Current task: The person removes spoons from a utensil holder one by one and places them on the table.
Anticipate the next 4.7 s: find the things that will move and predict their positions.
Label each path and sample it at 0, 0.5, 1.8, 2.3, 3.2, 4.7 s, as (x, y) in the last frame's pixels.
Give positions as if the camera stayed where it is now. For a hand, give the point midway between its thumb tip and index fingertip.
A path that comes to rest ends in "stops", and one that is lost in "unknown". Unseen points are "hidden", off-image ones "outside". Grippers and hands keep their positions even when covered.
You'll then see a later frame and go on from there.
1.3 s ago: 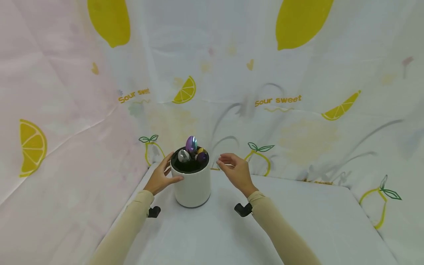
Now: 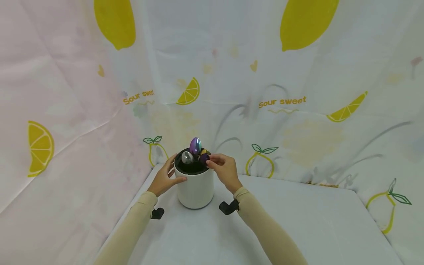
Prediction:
dark purple long spoon: (205, 158) (203, 154) (240, 142) (245, 159) (243, 190) (241, 212)
right hand: (204, 160) (203, 153) (243, 123) (249, 138) (249, 169) (245, 191)

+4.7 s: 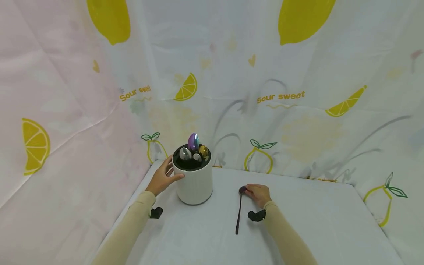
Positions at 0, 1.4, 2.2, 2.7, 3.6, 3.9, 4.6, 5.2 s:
gold long spoon: (204, 151) (204, 151) (204, 151) (204, 151) (204, 151) (203, 150) (203, 150) (206, 143)
right hand: (244, 187) (252, 189) (242, 172) (222, 162) (205, 153) (202, 154) (203, 152) (207, 142)

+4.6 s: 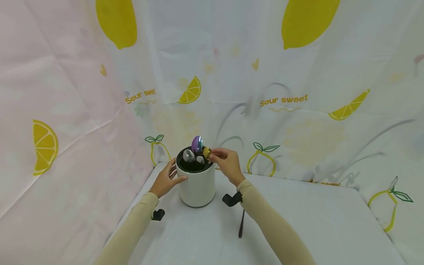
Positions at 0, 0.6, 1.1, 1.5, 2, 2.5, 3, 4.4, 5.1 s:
gold long spoon: (207, 152) (210, 145) (218, 140) (229, 139) (247, 147) (255, 161) (261, 176) (259, 203) (259, 207)
right hand: (206, 154) (211, 145) (224, 131) (238, 125) (255, 131) (263, 143) (268, 158) (263, 186) (261, 194)

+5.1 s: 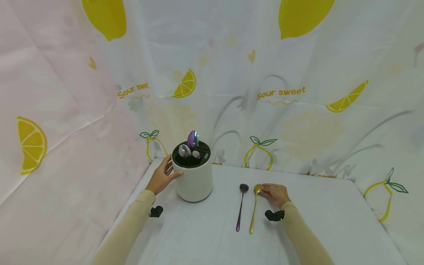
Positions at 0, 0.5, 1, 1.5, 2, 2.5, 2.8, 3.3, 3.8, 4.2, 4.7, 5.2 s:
gold long spoon: (255, 206) (257, 208) (259, 221) stops
silver long spoon: (196, 154) (196, 154) (196, 154) (196, 154) (196, 154) (196, 154) (196, 154) (196, 154) (196, 154) (196, 155) (199, 152) (204, 145)
right hand: (259, 189) (259, 190) (263, 190) (266, 187) (252, 171) (226, 157) (212, 152) (198, 154) (195, 154) (196, 154) (197, 150) (204, 141)

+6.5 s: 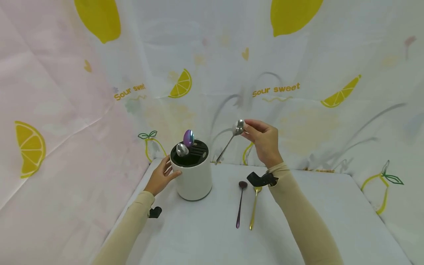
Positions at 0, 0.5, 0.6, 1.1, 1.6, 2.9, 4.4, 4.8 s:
silver long spoon: (231, 138) (245, 158) (248, 163) (260, 178) (265, 189) (267, 203) (269, 216) (269, 216)
right hand: (241, 123) (253, 139) (256, 142) (265, 156) (269, 167) (270, 185) (274, 186) (268, 175)

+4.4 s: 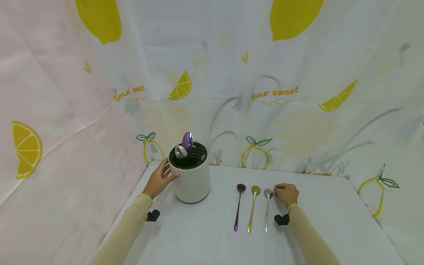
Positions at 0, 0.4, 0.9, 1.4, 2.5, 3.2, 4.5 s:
large iridescent spoon: (187, 141) (187, 141) (187, 141) (187, 141) (187, 141) (191, 141) (219, 136)
right hand: (272, 188) (267, 177) (241, 160) (212, 150) (189, 144) (191, 144) (224, 125)

